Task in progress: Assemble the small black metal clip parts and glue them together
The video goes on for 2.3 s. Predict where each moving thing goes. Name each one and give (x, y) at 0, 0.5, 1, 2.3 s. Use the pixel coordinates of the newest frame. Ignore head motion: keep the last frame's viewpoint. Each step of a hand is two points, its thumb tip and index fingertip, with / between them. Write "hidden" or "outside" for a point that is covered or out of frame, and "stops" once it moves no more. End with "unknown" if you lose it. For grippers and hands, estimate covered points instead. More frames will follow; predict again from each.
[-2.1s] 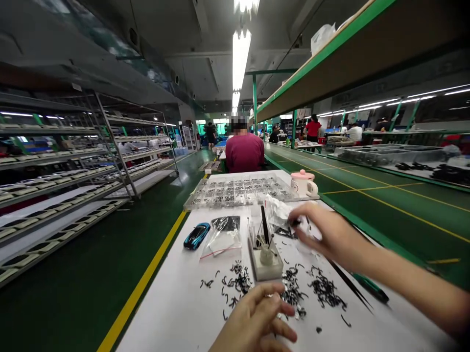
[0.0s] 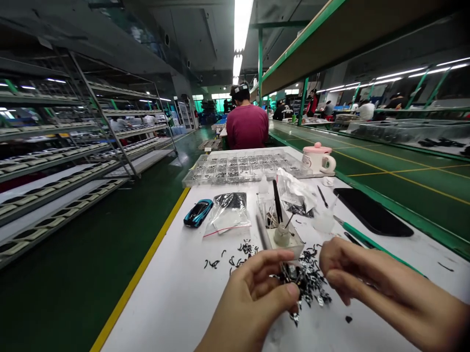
small black clip assembly: (287, 275) (288, 276) (288, 271) (315, 309)
left hand: (303, 287)/(293, 259) (301, 290)/(299, 258) (303, 287)/(289, 262) (321, 301)/(316, 290)
right hand: (324, 271)/(327, 285) (331, 279)/(326, 280) (340, 307)/(340, 301) (327, 311)/(329, 322)

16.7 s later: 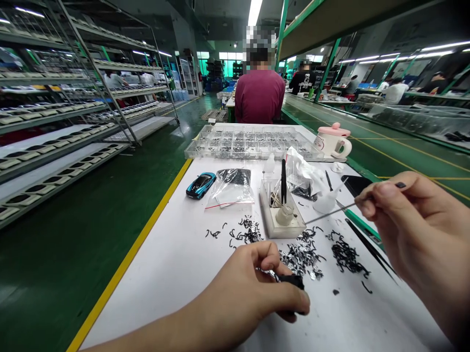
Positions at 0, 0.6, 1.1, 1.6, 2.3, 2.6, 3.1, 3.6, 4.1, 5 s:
small black clip assembly: (292, 282) (282, 270) (285, 272) (256, 220) (247, 211) (259, 216) (284, 246) (298, 252) (305, 261) (296, 255)
thin glue applicator stick: (351, 205) (295, 205) stops
left hand: (312, 308)/(268, 271) (287, 279)/(261, 278) (278, 279)/(265, 286) (274, 228)/(236, 232) (261, 211)/(236, 211) (271, 225)/(249, 220) (282, 253)/(278, 251) (289, 257)/(288, 253) (312, 264)/(289, 259) (295, 260)/(306, 246)
right hand: (373, 189)/(379, 203) (308, 240)/(306, 240) (307, 266)/(307, 277) (287, 258)/(295, 276) (253, 262)/(245, 266) (272, 292)/(260, 302) (323, 265)/(301, 258) unknown

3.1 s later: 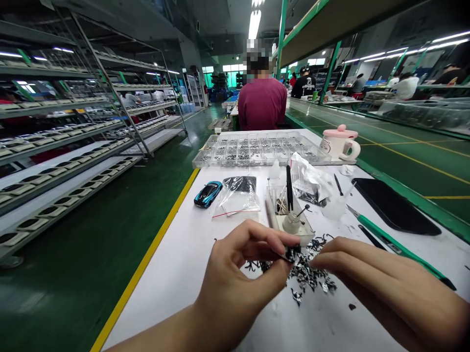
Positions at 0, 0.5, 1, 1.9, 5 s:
small black clip assembly: (289, 255) (303, 262) (311, 272) (303, 264) (304, 268)
left hand: (288, 263)/(283, 261) (294, 267)/(292, 264) (318, 275)/(294, 269) (302, 270)/(313, 255) (317, 287)/(300, 257)

